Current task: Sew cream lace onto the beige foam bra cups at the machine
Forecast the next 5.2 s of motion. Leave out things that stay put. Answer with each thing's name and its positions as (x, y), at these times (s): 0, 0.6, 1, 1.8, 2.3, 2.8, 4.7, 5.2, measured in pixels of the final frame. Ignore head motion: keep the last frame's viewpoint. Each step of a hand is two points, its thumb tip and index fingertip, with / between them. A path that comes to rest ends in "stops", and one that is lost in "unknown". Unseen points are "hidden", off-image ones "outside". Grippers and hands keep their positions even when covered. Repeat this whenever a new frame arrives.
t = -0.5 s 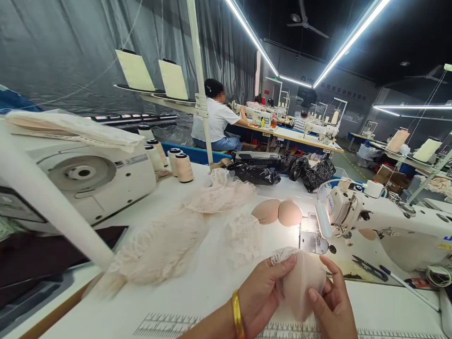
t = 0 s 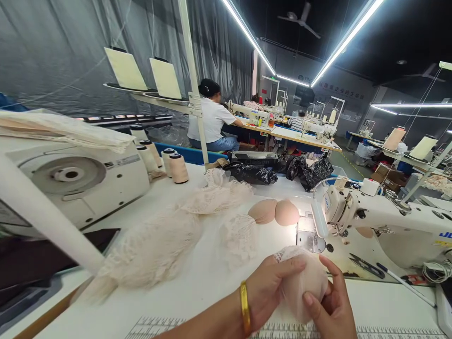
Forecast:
beige foam bra cup: (305, 285) (312, 265) (312, 261) (312, 261) (315, 259) (315, 259) (312, 262) (312, 263)
cream lace piece: (291, 275) (302, 292) (304, 289) (309, 289) (317, 280) (317, 281) (314, 285) (314, 287)
left hand: (311, 258)/(317, 267) (298, 282)/(297, 286) (301, 277)/(301, 283) (301, 271)/(302, 276) (293, 255)/(294, 260) (288, 254)/(292, 260) unknown
right hand: (309, 298)/(319, 257) (323, 256)/(312, 259) (327, 255)/(315, 253) (333, 257)/(317, 253) (330, 260)/(317, 261) (330, 261)/(316, 261) (329, 264)/(318, 266) (328, 264)/(316, 262)

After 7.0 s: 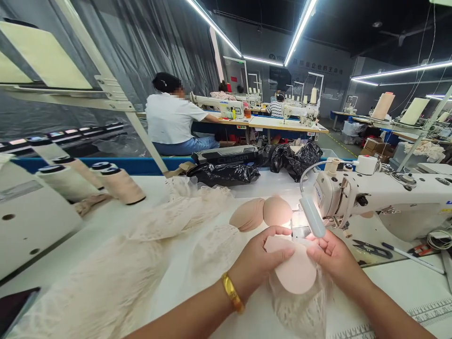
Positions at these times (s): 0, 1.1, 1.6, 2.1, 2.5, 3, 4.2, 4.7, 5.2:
beige foam bra cup: (293, 265) (300, 256) (292, 264) (279, 279) (288, 290) (286, 296) (292, 285) (304, 275) (304, 288)
cream lace piece: (300, 307) (305, 296) (307, 293) (313, 300) (309, 337) (311, 332) (313, 323) (323, 319) (318, 335)
left hand: (298, 247)/(292, 235) (308, 240)/(297, 234) (296, 243)/(285, 240) (297, 261)/(293, 267) (304, 278)/(300, 282) (302, 284)/(299, 289) (301, 280)/(298, 295) (302, 277)/(304, 291) (299, 291)/(307, 299)
right hand: (308, 248)/(306, 245) (314, 238)/(312, 242) (315, 241)/(311, 246) (328, 253)/(323, 258) (317, 279)/(309, 279) (320, 256)/(321, 271) (342, 252)/(339, 264) (334, 270)/(329, 264) (320, 288)/(325, 303)

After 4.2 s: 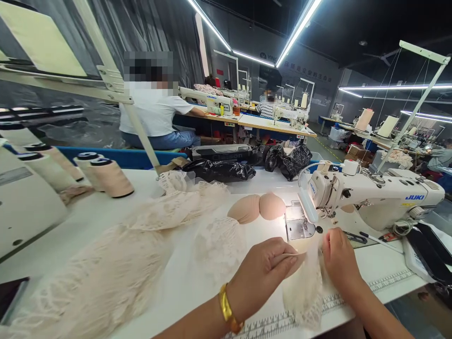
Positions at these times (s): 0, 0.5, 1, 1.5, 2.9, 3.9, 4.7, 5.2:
beige foam bra cup: (289, 261) (297, 255) (299, 263) hidden (282, 272) (282, 271) (284, 274) (284, 276)
cream lace piece: (304, 290) (313, 285) (310, 293) (311, 277) (314, 284) (315, 286) (314, 288) (312, 292)
right hand: (327, 238)/(325, 247) (321, 252)/(317, 247) (310, 263)/(315, 272) (334, 239)/(333, 250) (317, 240)/(319, 250) (317, 248)/(322, 256) (316, 249)/(323, 262) (316, 256)/(317, 264)

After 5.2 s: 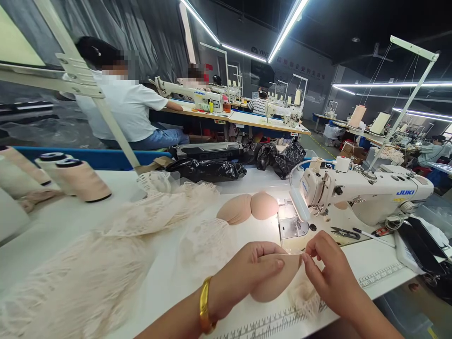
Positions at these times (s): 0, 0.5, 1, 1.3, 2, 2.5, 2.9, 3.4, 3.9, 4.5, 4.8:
beige foam bra cup: (275, 278) (276, 279) (275, 279) (277, 279) (282, 264) (296, 259) (284, 288) (285, 276) (285, 288) (285, 291) (287, 297)
cream lace piece: (304, 293) (307, 287) (304, 294) (306, 295) (309, 284) (303, 298) (306, 279) (306, 275) (299, 307) (299, 310) (300, 303)
black thread snips: (345, 233) (345, 233) (345, 233) (345, 233) (345, 233) (345, 233) (345, 233) (340, 233) (296, 259) (289, 255) (299, 249)
left hand: (293, 263)/(289, 268) (293, 264)/(291, 269) (292, 270)/(290, 273) (291, 268)/(290, 272) (286, 268)/(288, 269) (299, 274)/(294, 283) (295, 257)/(293, 257) (286, 243)/(284, 249) (291, 253)/(288, 255) (290, 253)/(288, 263) (292, 261)/(292, 269)
right hand: (309, 255)/(309, 264) (321, 244)/(320, 254) (301, 261)/(304, 267) (306, 257)/(308, 265) (309, 256)/(307, 253) (299, 257)/(305, 262) (314, 242)/(309, 243) (343, 234)/(341, 240) (293, 262)/(290, 245) (295, 259)/(286, 244) (308, 262)/(300, 244)

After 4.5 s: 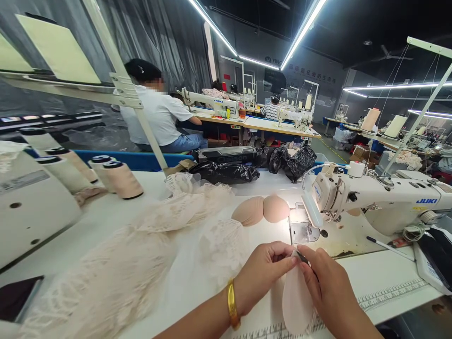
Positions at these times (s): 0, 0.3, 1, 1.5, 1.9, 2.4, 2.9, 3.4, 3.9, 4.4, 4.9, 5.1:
beige foam bra cup: (297, 297) (299, 304) (298, 308) (294, 312) (309, 281) (311, 269) (312, 260) (360, 234) (355, 212) (359, 214) stops
cream lace piece: (312, 318) (313, 311) (315, 299) (316, 290) (324, 265) (316, 265) (308, 265) (301, 265) (304, 273) (306, 289) (321, 286) (319, 285)
black thread snips: (304, 260) (316, 255) (316, 273) (329, 247) (320, 318) (322, 306) (324, 296) (382, 227) (383, 238) (384, 256) stops
left hand: (302, 258)/(300, 268) (305, 266)/(304, 274) (307, 264)/(303, 272) (304, 269)/(306, 272) (305, 251)/(286, 266) unknown
right hand: (307, 265)/(298, 248) (321, 269)/(313, 249) (312, 271)/(306, 247) (331, 257)/(322, 239) (306, 313)/(303, 296) unknown

